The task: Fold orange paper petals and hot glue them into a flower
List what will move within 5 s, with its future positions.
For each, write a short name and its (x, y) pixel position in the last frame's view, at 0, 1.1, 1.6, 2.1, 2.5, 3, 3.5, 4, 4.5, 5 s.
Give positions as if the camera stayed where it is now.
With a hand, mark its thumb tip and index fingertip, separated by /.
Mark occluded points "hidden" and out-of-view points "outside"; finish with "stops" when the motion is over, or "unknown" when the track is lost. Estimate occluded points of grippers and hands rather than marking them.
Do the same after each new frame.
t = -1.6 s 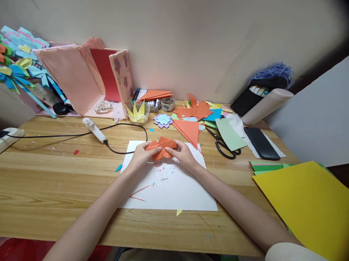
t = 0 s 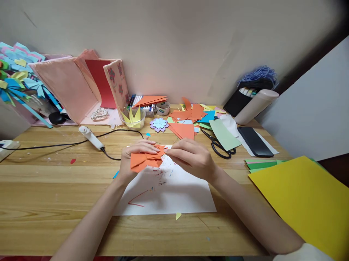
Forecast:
bunch of folded orange paper petals: (147, 158) (157, 154) (154, 152) (152, 151) (145, 148) stops
black scissors: (217, 145) (217, 142) (215, 141) (215, 144) (186, 153) (163, 165) stops
light green paper sheet: (224, 135) (224, 135) (234, 131) (232, 132) (231, 137) stops
left hand: (156, 157)/(155, 154) (162, 151)/(160, 146) (158, 148)/(156, 143) (155, 147)/(153, 142) (149, 144)/(148, 139) (147, 144)/(146, 140) (150, 147)/(148, 144) (149, 146)/(148, 142) stops
right hand: (172, 155)/(166, 158) (221, 146)/(221, 142) (225, 145)/(221, 145) (219, 147)/(223, 143) (194, 140)/(180, 157) (167, 155)/(161, 172) (169, 156)/(162, 175) (165, 160)/(165, 173) (162, 166)/(168, 173) (166, 165)/(164, 173)

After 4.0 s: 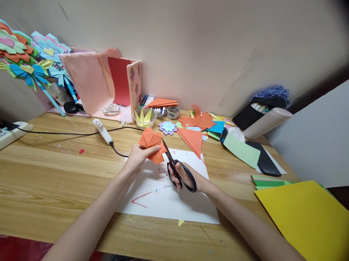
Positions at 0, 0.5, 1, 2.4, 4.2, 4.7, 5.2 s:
bunch of folded orange paper petals: (155, 149) (155, 149) (155, 148) (168, 162) (172, 150) (175, 155) (176, 161)
single folded orange paper petal: hidden hidden hidden hidden hidden (138, 127) (150, 140)
black scissors: (177, 170) (177, 170) (177, 169) (217, 150) stops
left hand: (161, 147)/(159, 143) (161, 146)/(159, 143) (161, 145)/(159, 141) (171, 171)/(167, 168) unknown
right hand: (178, 163)/(173, 176) (173, 168)/(176, 176) (178, 168)/(171, 176) (184, 164)/(181, 164) (176, 157)/(179, 158) (183, 161)/(182, 161) (188, 163)/(186, 167)

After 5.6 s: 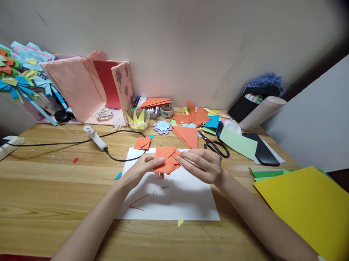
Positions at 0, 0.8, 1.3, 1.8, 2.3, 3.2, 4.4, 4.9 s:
bunch of folded orange paper petals: (166, 159) (164, 159) (170, 143) (150, 145) (151, 140) (161, 127) stops
orange square paper sheet: (188, 136) (188, 136) (188, 136) (188, 136) (188, 136) (187, 135) (168, 167) (172, 160)
left hand: (163, 157)/(166, 172) (168, 165)/(166, 171) (142, 140)/(145, 143) (143, 149)/(135, 140) (145, 147)/(140, 137) (154, 151)/(156, 146) (162, 162)/(154, 140) (166, 170)/(174, 169)
right hand: (183, 159)/(180, 165) (175, 164)/(172, 167) (176, 143)/(173, 145) (151, 138)/(153, 139) (154, 134)/(155, 134) (190, 138)/(195, 134) (179, 156)/(182, 146) (191, 151)/(179, 154)

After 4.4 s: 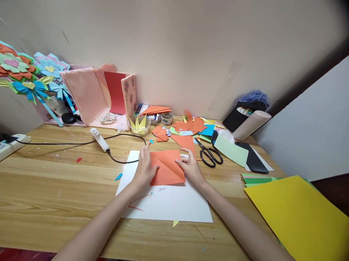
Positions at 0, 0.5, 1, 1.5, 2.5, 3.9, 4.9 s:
orange square paper sheet: (167, 167) (170, 161) (168, 160) (167, 158) (168, 158) (166, 158) (171, 153)
left hand: (161, 165)/(155, 144) (165, 172)/(172, 171) (161, 160)/(159, 150) (164, 165)/(170, 162) (165, 163)/(169, 161) (159, 164)/(163, 159) (163, 160)/(163, 156)
right hand: (177, 160)/(180, 151) (188, 156)/(177, 158) (176, 160)/(183, 165) (175, 158)/(181, 162) (177, 157)/(181, 161) (174, 165)/(170, 166) (183, 154)/(184, 158)

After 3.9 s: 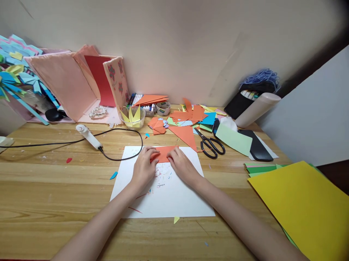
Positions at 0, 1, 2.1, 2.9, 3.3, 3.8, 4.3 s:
orange square paper sheet: (163, 154) (167, 148) (164, 165) (164, 165) (163, 165) (167, 146) (164, 150)
left hand: (156, 159)/(161, 153) (160, 155)/(160, 150) (163, 157)/(165, 163) (163, 156)/(165, 163) (165, 157)/(162, 167) (161, 155)/(159, 153) (163, 159)/(160, 162)
right hand: (173, 159)/(168, 160) (182, 148)/(183, 151) (169, 158)/(169, 159) (169, 161)/(167, 155) (177, 149)/(175, 158) (178, 149)/(178, 151) (170, 157)/(169, 161)

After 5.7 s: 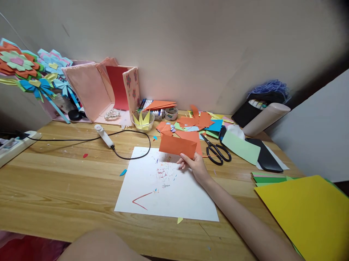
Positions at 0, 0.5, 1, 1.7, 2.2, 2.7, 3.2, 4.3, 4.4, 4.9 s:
orange square paper sheet: (178, 146) (175, 148) (177, 151) (164, 147) (169, 151) (166, 158) (164, 162) (168, 167) (168, 167) (168, 158)
right hand: (182, 154)/(179, 162) (182, 155)/(179, 159) (174, 159)/(173, 160) (190, 147)/(189, 148) (183, 158)/(185, 151) (178, 168)/(181, 160) (181, 165)/(175, 157) (184, 167)/(172, 168) (183, 168)/(173, 168) (178, 157)/(180, 162)

